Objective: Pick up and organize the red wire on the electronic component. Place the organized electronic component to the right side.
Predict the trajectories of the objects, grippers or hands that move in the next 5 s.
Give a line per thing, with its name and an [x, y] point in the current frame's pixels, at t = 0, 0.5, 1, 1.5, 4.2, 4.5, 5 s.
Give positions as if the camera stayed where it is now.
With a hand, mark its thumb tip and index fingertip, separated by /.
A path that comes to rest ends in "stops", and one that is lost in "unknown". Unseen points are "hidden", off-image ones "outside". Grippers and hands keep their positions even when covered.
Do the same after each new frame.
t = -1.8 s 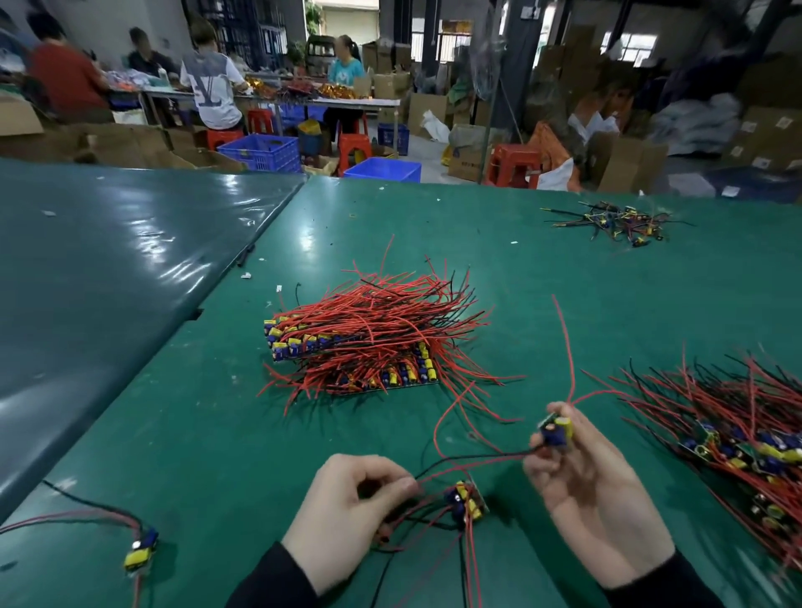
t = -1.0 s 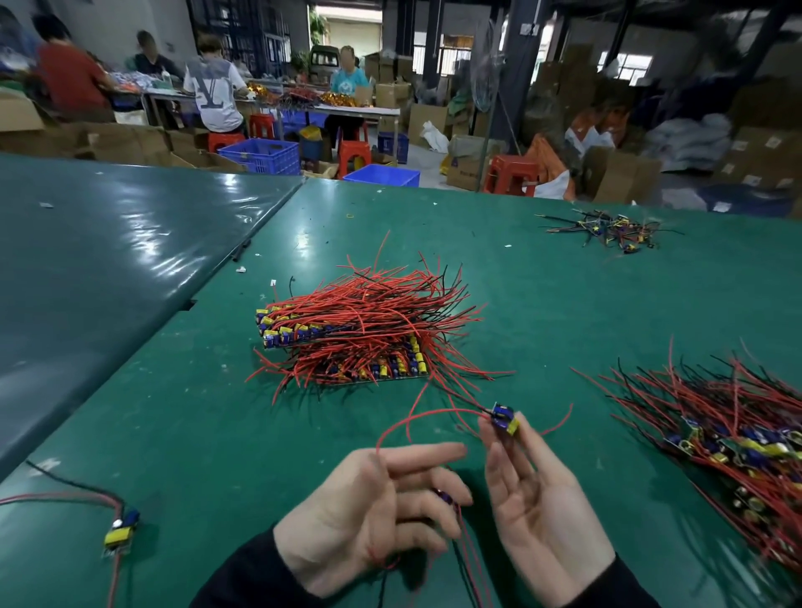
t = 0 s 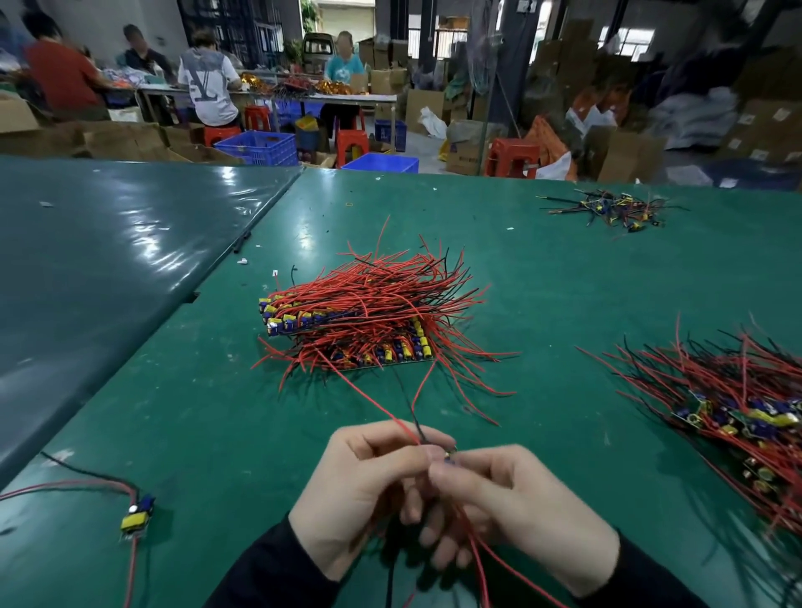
small yellow-blue circuit board with red and black wires: [444, 461] [438, 492] [438, 526] [438, 540] [741, 400] stops
small yellow-blue circuit board with red and black wires: [448, 463] [448, 463] [448, 463] [448, 463] [448, 463] [431, 454] [429, 456]
left hand: [458, 473]/[456, 458] [412, 425]/[439, 449] [412, 438]/[440, 449] [391, 421]/[406, 425] unknown
right hand: [419, 463]/[403, 494] [423, 455]/[441, 542] [410, 499]/[414, 544] [403, 511]/[433, 569] unknown

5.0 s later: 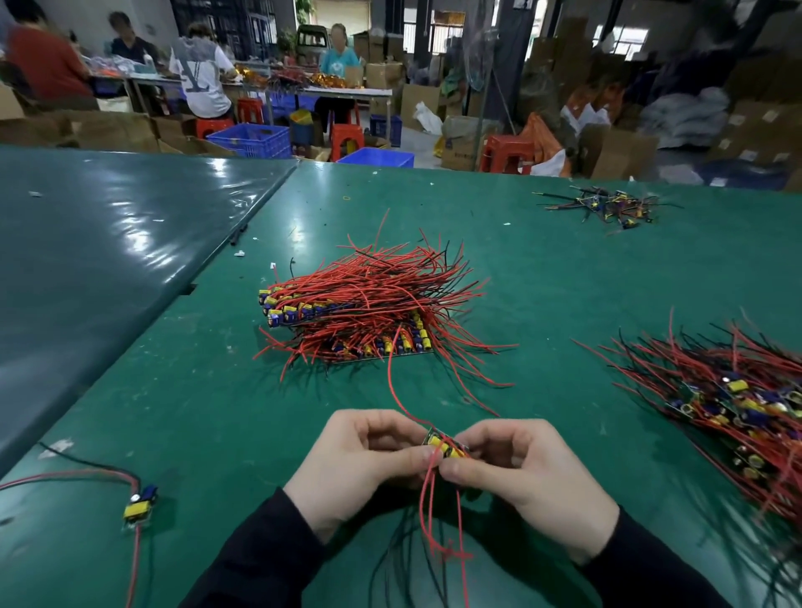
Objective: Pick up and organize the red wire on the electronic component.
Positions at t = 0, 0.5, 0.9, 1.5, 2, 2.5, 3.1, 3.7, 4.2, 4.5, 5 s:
small yellow-blue circuit board with red and black wires: [435, 443] [433, 454] [404, 417] [412, 410] [451, 468] [456, 484] [448, 462] [463, 468] [474, 505] [476, 498] [487, 497]
small yellow-blue circuit board with red and black wires: [455, 453] [455, 470] [495, 433] [525, 399] stops
left hand: [439, 469]/[437, 455] [442, 475]/[449, 461] [404, 439]/[405, 423] [438, 437]/[426, 404] [482, 505]/[469, 454] [472, 504]/[470, 460] [436, 451]/[442, 439] [456, 477]/[448, 460] [453, 458]/[466, 454] [445, 440]/[456, 437] [442, 420]/[465, 422]
right hand: [444, 485]/[442, 470] [451, 494]/[447, 480] [492, 453]/[485, 441] [533, 386]/[538, 390] [444, 445]/[450, 512] [448, 471]/[444, 516] [432, 496]/[455, 496] [449, 475]/[441, 501] [434, 465]/[444, 509] [441, 459]/[450, 504] [446, 451]/[463, 500]

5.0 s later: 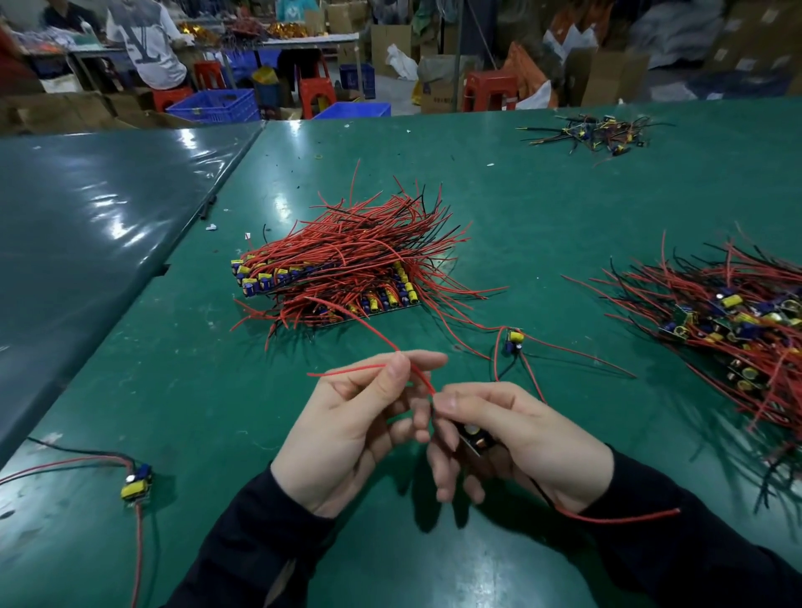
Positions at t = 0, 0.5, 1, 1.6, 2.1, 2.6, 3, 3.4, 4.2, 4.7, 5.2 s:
small yellow-blue circuit board with red and black wires: [476, 438] [465, 464] [459, 475] [513, 446] [498, 464] [506, 463] [500, 469] [498, 468] [505, 454] [496, 476] [482, 495]
left hand: [424, 367]/[450, 366] [409, 357]/[414, 403] [432, 367]/[427, 411] [428, 383]/[452, 381] [412, 373]/[434, 411] [403, 379]/[429, 362] [389, 366]/[404, 353] [383, 350]/[388, 330] [405, 373]/[417, 363] [381, 344]/[388, 331] [352, 340]/[376, 355]
right hand: [433, 398]/[452, 443] [408, 431]/[434, 477] [416, 412]/[408, 444] [445, 398]/[464, 430] [428, 426]/[451, 462] [424, 423]/[451, 459] [423, 433]/[445, 466] [418, 431]/[443, 467] [437, 404]/[450, 444] [416, 443]/[440, 478] [408, 445]/[417, 484]

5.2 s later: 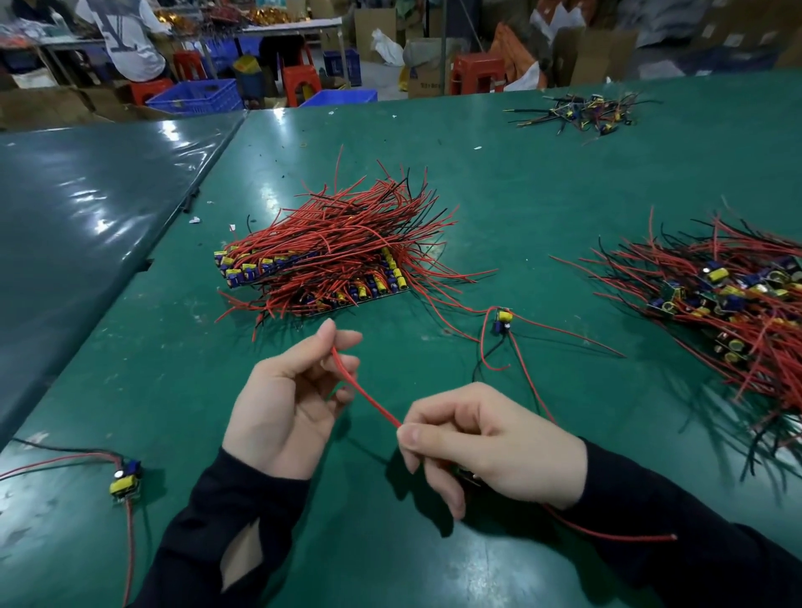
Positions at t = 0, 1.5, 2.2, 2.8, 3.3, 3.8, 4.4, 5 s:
small yellow-blue circuit board with red and black wires: [471, 474] [451, 351] [462, 341] [487, 324] [494, 317] [495, 316] [500, 312] [502, 312]
left hand: [337, 326]/[362, 340] [428, 386]/[429, 406] [428, 369]/[433, 391] [421, 375]/[432, 387] [424, 384]/[443, 390] [463, 425]/[475, 430] [480, 438]/[488, 435] [482, 442]/[494, 436]
right hand: [397, 428]/[407, 467] [446, 371]/[439, 357] [449, 369]/[441, 340] [464, 345]/[474, 323] [474, 338]/[479, 314] [476, 336]/[477, 315] [481, 328]/[477, 308] [485, 323]/[480, 306]

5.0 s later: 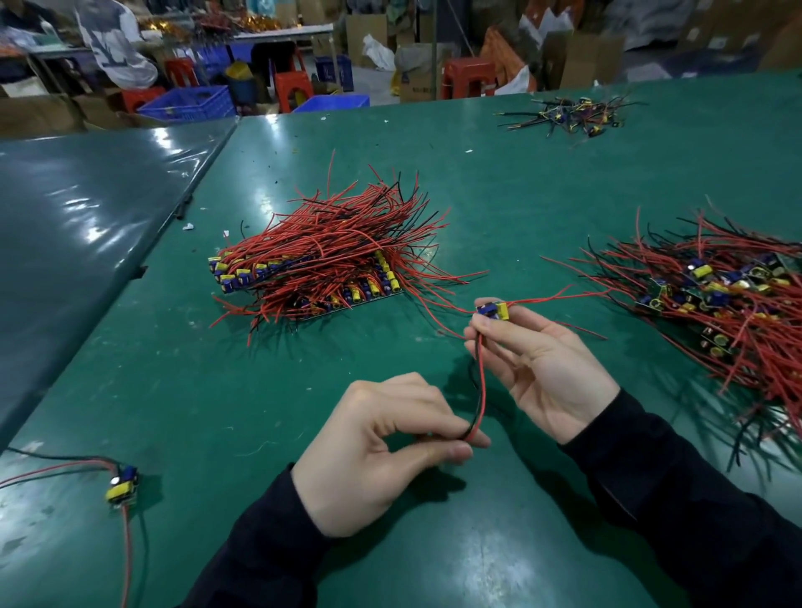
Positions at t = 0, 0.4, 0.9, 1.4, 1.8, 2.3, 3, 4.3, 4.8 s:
small yellow-blue circuit board with red and black wires: [494, 311] [514, 299] [486, 312] [385, 395] [408, 441] [438, 395] [447, 423] [436, 461] [432, 400]
left hand: [476, 438]/[488, 432] [404, 359]/[411, 372] [343, 329]/[352, 341] [255, 309]/[264, 295] [311, 304]/[301, 315] [418, 371]/[434, 351] [393, 352]/[413, 352] [312, 317]/[328, 328] [294, 317]/[307, 329]
right hand: [477, 322]/[473, 306] [495, 305]/[496, 291] [472, 337]/[462, 306] [525, 320]/[489, 286] [394, 427]/[371, 419] [415, 370]/[405, 405] [403, 399]/[423, 436] [391, 443]/[413, 473] [421, 417]/[412, 410]

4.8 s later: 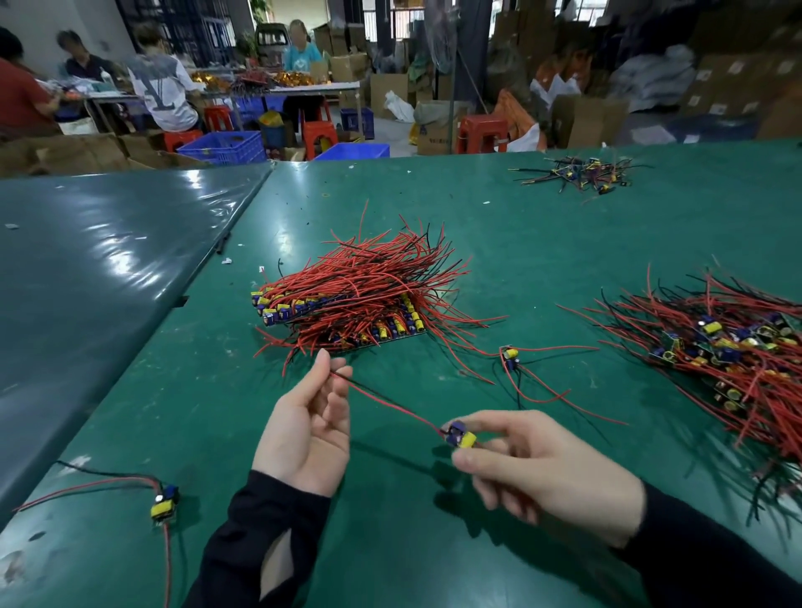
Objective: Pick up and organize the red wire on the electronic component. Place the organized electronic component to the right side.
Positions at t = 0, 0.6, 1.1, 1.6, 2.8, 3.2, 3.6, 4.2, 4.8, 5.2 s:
small yellow-blue circuit board with red and black wires: [460, 436] [718, 281] [715, 296] [711, 316] stops
small yellow-blue circuit board with red and black wires: [510, 357] [510, 357] [510, 357] [512, 330] [430, 392] [432, 408] [433, 424] [428, 409] [438, 420] [432, 430]
left hand: [332, 351]/[344, 363] [339, 353]/[358, 353] [343, 357]/[360, 355] [363, 366]/[378, 364] [444, 414]/[442, 367] [446, 424]/[438, 385] [445, 439]/[450, 429] [439, 411]/[420, 397] [437, 404]/[440, 398] [424, 400]/[430, 403]
right hand: [449, 452]/[439, 445] outside [600, 334]/[588, 331] [491, 359]/[517, 352] [446, 415]/[458, 420] [451, 429]/[464, 430] [450, 448]/[460, 450] [429, 425]/[432, 414] [427, 440]/[447, 447] [418, 447]/[431, 444]

